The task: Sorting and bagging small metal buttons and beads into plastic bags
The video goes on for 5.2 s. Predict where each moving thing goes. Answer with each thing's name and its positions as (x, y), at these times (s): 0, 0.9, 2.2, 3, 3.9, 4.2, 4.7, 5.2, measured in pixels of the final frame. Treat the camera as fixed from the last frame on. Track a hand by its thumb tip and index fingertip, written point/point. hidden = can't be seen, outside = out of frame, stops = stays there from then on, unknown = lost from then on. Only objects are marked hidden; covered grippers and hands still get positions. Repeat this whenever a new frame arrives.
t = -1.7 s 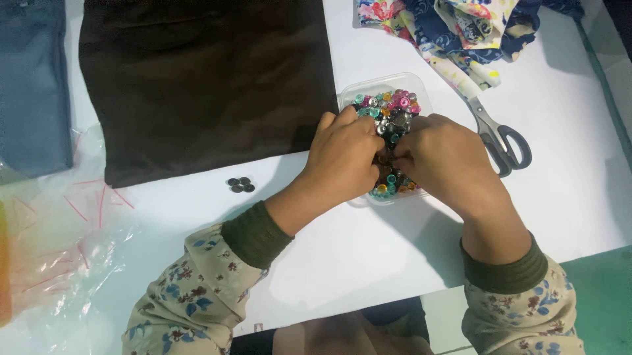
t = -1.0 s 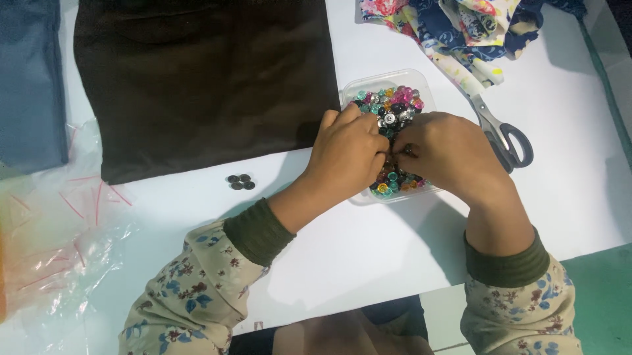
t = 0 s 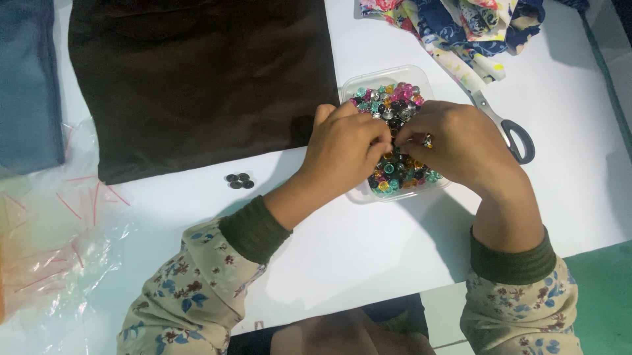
dark round button: hidden hidden (236, 196) (223, 196) (240, 192) stops
left hand: (384, 146)/(384, 147) (374, 156)/(377, 144) (233, 206)/(222, 189) (209, 188)/(209, 188) (369, 142)/(386, 144) (365, 140)/(377, 149) (387, 138)/(386, 143) (336, 153)/(345, 149)
right hand: (407, 148)/(400, 139) (397, 159)/(396, 150) (255, 199)/(257, 195) (301, 152)/(301, 148) (423, 148)/(411, 138) (427, 129)/(420, 120) (415, 140)/(411, 136) (366, 133)/(369, 132)

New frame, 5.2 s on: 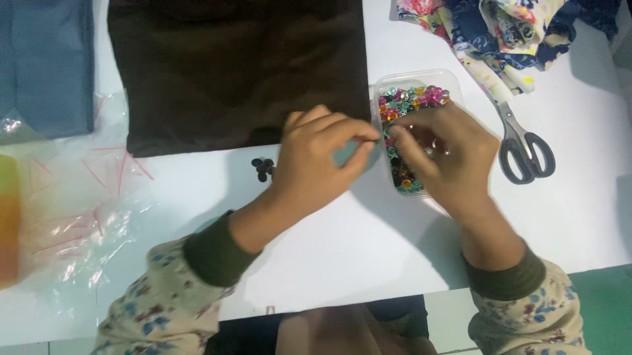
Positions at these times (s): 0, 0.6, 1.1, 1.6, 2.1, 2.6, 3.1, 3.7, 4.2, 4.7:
small clear zip bag: hidden hidden hidden hidden (77, 208) (53, 222) (96, 209) (218, 154) (217, 172) (216, 186)
left hand: (366, 144)/(376, 140) (252, 192)/(251, 182) (247, 192)/(242, 181) (148, 214)/(134, 201) (73, 219)/(47, 199) (2, 220)/(15, 207) (85, 203)/(66, 189) (221, 142)/(211, 143) (238, 166)/(207, 164) (235, 185)/(214, 170)
right hand: (397, 127)/(399, 127) (274, 189)/(275, 186) (269, 184)/(270, 180) (178, 223)/(171, 216) (94, 210)/(61, 187) (65, 199)/(58, 197) (100, 198)/(82, 178) (221, 144)/(196, 123) (215, 169)/(210, 156) (211, 176)/(211, 172)

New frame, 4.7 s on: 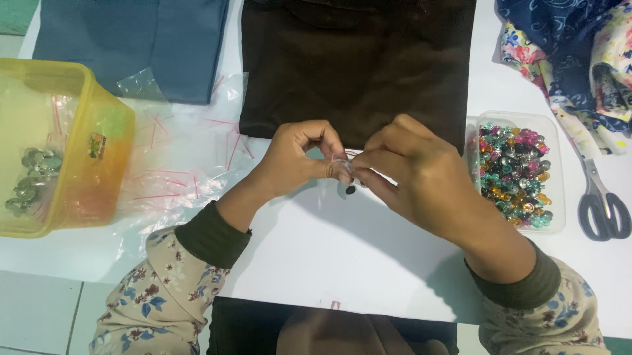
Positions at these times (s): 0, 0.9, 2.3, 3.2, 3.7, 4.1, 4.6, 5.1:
small clear zip bag: (343, 176) (346, 162) (313, 152) (320, 154) (331, 173) (325, 158) (326, 157) (338, 173)
dark round button: (351, 189) (351, 189) (347, 191) (343, 181) (340, 174) hidden hidden hidden
dark round button: (365, 183) (365, 183) (365, 183) (365, 183) (365, 183) (365, 183) (374, 181) (346, 165)
left hand: (354, 179)/(337, 162) (354, 155)/(346, 152) (324, 177)/(326, 132) (331, 180)/(330, 136) (343, 199)/(349, 160) (338, 180)/(339, 140) (337, 181)/(339, 138) (348, 195)/(353, 158)
right hand: (351, 166)/(354, 162) (354, 162)/(348, 150) (355, 187)/(349, 183) (351, 199)/(346, 198) (342, 174)/(338, 166) (378, 178)/(377, 179) (381, 183)/(385, 186) (347, 175)/(346, 158)

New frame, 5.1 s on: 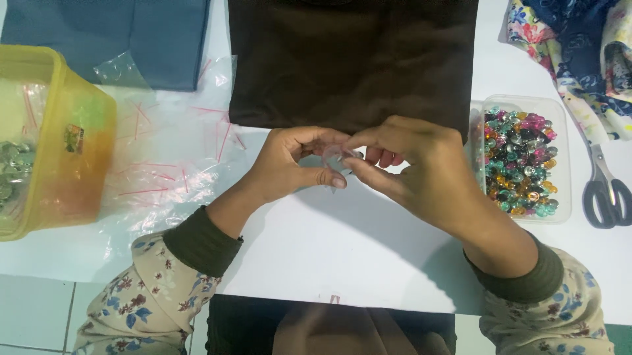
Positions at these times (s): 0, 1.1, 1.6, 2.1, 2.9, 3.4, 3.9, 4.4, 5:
small clear zip bag: (336, 163) (330, 151) (333, 155) (323, 141) (324, 142) (333, 156) (324, 145) (329, 151) (324, 144)
dark round button: hidden (358, 155) (348, 137) hidden hidden hidden hidden hidden hidden
dark round button: (348, 169) (348, 169) (348, 169) (349, 169) (355, 151) (344, 140) hidden hidden hidden
dark round button: hidden hidden hidden hidden hidden hidden (361, 153) (360, 129) hidden
left hand: (346, 186)/(352, 146) (342, 171)/(340, 125) (342, 175)/(343, 131) (336, 160)/(333, 119) (337, 161)/(334, 118) (341, 176)/(345, 131) (337, 164)/(335, 120) (339, 168)/(339, 125) (333, 160)/(334, 120)
right hand: (346, 165)/(345, 147) (366, 152)/(369, 150) (350, 144)/(349, 136) (356, 170)/(350, 165) (367, 154)/(362, 150) (353, 144)/(350, 141) (372, 151)/(369, 149) (367, 132)/(369, 130) (356, 144)/(351, 136)

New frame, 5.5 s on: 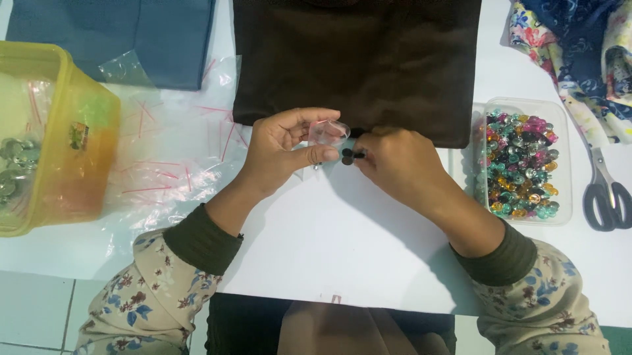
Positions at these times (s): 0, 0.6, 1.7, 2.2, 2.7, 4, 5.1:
small clear zip bag: (327, 138) (334, 160) (319, 136) (334, 159) (318, 142) (329, 149) (268, 177)
dark round button: (358, 155) (338, 146) hidden hidden hidden hidden hidden
dark round button: (347, 160) hidden hidden (335, 142) hidden hidden hidden
left hand: (342, 155)/(338, 115) (350, 174)/(353, 135) (330, 134)/(330, 102) (345, 163)/(354, 128) (309, 122)/(333, 102) (338, 156)/(354, 145) (264, 168)/(268, 157)
right hand: (366, 160)/(365, 155) (345, 151)/(342, 139) (356, 156)/(353, 150) (343, 147)/(340, 138) (353, 151)/(347, 145) (336, 150)/(337, 141) (291, 150)/(287, 137)

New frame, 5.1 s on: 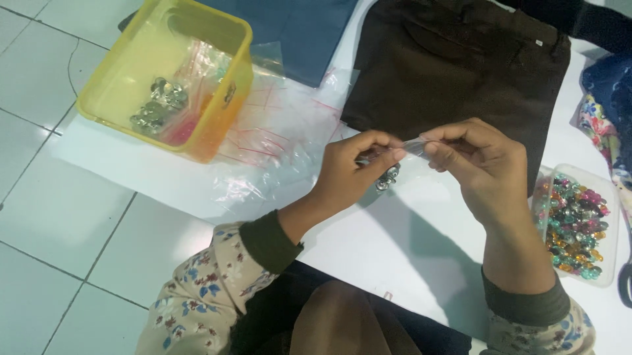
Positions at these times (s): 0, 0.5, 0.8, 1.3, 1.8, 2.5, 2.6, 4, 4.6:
small clear zip bag: (397, 164) (220, 138) (139, 91) hidden hidden hidden hidden hidden hidden
left hand: (401, 154)/(401, 148) (221, 114)/(206, 92) (145, 66)/(125, 73) (113, 109)/(130, 118) (124, 110)/(136, 118) (401, 159)/(411, 169) (457, 177)/(467, 183) (570, 214)/(578, 217) (586, 209)/(602, 210)
right hand: (426, 147)/(426, 136) (273, 128)/(280, 81) (184, 90)/(166, 81) (196, 119)/(178, 136) (185, 104)/(188, 118) (427, 167)/(425, 160) (493, 184)/(491, 171) (600, 233)/(594, 217) (629, 218)/(620, 211)

